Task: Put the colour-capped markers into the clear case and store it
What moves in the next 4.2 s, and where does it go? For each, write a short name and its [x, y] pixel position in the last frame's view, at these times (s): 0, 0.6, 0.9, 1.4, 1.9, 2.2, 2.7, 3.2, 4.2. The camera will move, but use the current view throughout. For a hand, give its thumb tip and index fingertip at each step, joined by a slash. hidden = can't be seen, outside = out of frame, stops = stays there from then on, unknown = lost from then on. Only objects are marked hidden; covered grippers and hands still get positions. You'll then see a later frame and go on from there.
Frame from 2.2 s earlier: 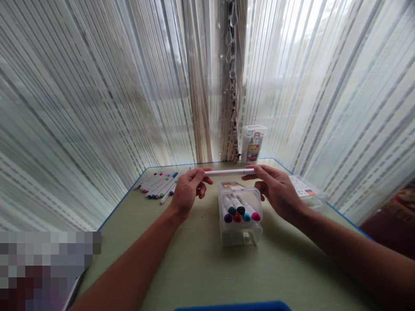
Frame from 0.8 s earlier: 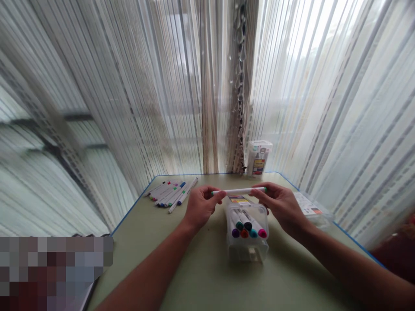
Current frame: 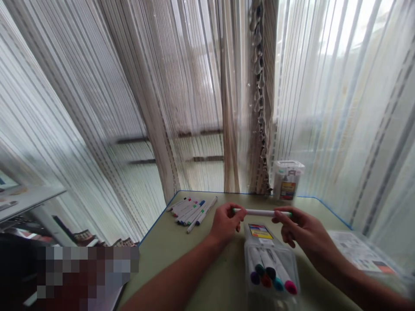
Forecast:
right hand: [275, 214]/[273, 214] [272, 217]/[273, 218] [275, 214]/[274, 217] [292, 210]/[285, 212] [290, 211]/[282, 214] [280, 217]/[279, 220] [282, 215]/[280, 215] [292, 211]/[281, 212] [278, 219]/[278, 218]

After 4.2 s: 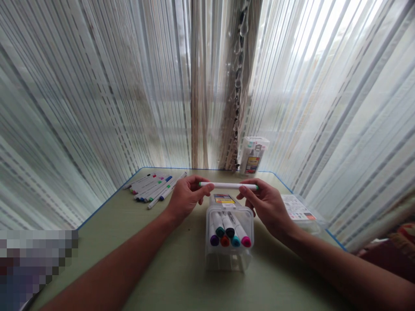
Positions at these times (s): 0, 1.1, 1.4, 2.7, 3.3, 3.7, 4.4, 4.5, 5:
left hand: [216, 186]/[210, 185] [205, 176]/[208, 177] [204, 176]/[205, 178] [206, 182]/[213, 177] [204, 180]/[211, 176] [206, 180]/[208, 174] [208, 181]/[207, 178] [208, 182]/[207, 178] [209, 179]/[208, 171]
right hand: [241, 187]/[241, 187] [253, 178]/[242, 183] [245, 184]/[244, 182] [236, 191]/[235, 189] [235, 191]/[234, 190] [236, 190]/[235, 190] [245, 194]/[241, 185] [245, 193]/[241, 185] [241, 189]/[238, 187]

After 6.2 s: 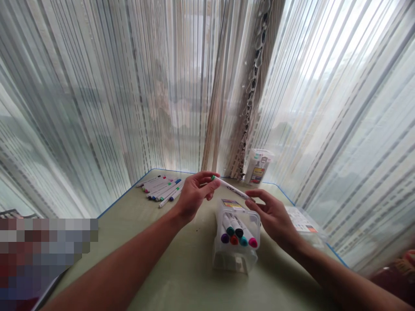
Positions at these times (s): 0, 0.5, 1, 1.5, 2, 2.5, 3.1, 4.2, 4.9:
white marker with green caps: [232, 188] [235, 191] [238, 193] [237, 191] [236, 192] [239, 192] [242, 192] [256, 203] [264, 224]
left hand: [222, 184]/[221, 177] [222, 184]/[220, 177] [218, 189]/[218, 189] [216, 185]/[215, 187] [215, 184]/[214, 188] [216, 182]/[216, 186] [214, 181]/[215, 183] [202, 175]/[212, 183] [206, 179]/[215, 185]
right hand: [246, 202]/[245, 197] [244, 203]/[242, 200] [251, 201]/[247, 195] [252, 199]/[249, 194] [251, 203]/[249, 196] [260, 205]/[256, 199] [263, 204]/[261, 195] [295, 222]/[301, 209] unknown

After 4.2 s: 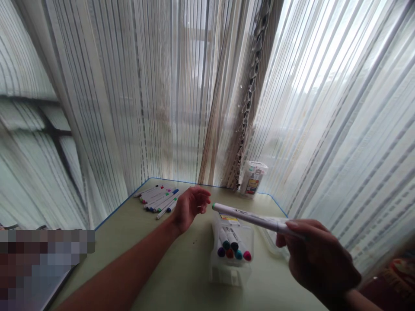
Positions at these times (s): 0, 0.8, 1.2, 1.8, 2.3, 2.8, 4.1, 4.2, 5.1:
white marker with green caps: [250, 218] [256, 240] [260, 254] [246, 248] [242, 243] [240, 241] stops
left hand: [200, 187]/[209, 195] [204, 191]/[212, 197] [205, 192]/[213, 200] [204, 192]/[213, 200] [204, 192]/[213, 200] [204, 191]/[213, 200] [204, 191]/[213, 200] [204, 191]/[213, 200] [214, 202]/[215, 210]

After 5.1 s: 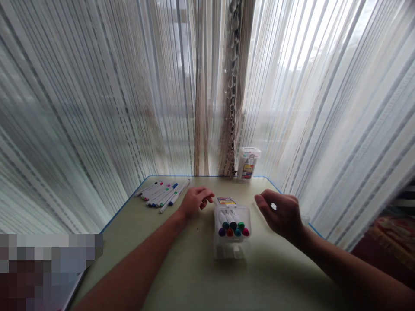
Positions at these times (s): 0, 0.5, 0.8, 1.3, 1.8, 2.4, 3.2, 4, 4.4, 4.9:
white marker with dark grey caps: [185, 186] [185, 186] [185, 186] [191, 191] [224, 180] [228, 189] [230, 193] [230, 193] stops
left hand: [211, 191]/[213, 197] [199, 191]/[200, 194] [182, 194]/[183, 190] [187, 195]/[186, 197] [214, 185]/[217, 183] [221, 186]/[221, 182] [223, 194]/[218, 192] stops
right hand: [258, 198]/[265, 213] [252, 197]/[260, 210] [252, 197]/[263, 211] [253, 195]/[263, 210] [254, 187]/[251, 176] [253, 187]/[250, 183] [247, 192]/[247, 188] [248, 191]/[246, 188] [246, 193]/[245, 188] [244, 194]/[242, 190]

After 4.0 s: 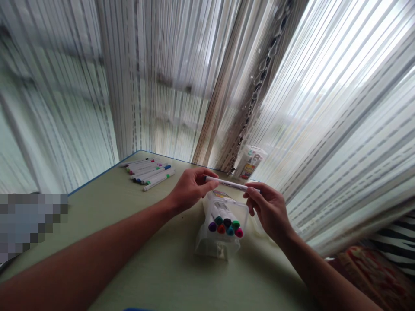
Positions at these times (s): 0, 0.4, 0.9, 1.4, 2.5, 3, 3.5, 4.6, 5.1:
white marker with dark grey caps: [233, 185] [232, 185] [231, 188] [249, 194] [239, 188] [230, 184] stops
left hand: [221, 184]/[219, 181] [220, 184]/[217, 181] [218, 185]/[216, 181] [218, 182]/[216, 178] [218, 184]/[215, 180] [212, 179]/[215, 181] [219, 185]/[215, 183] stops

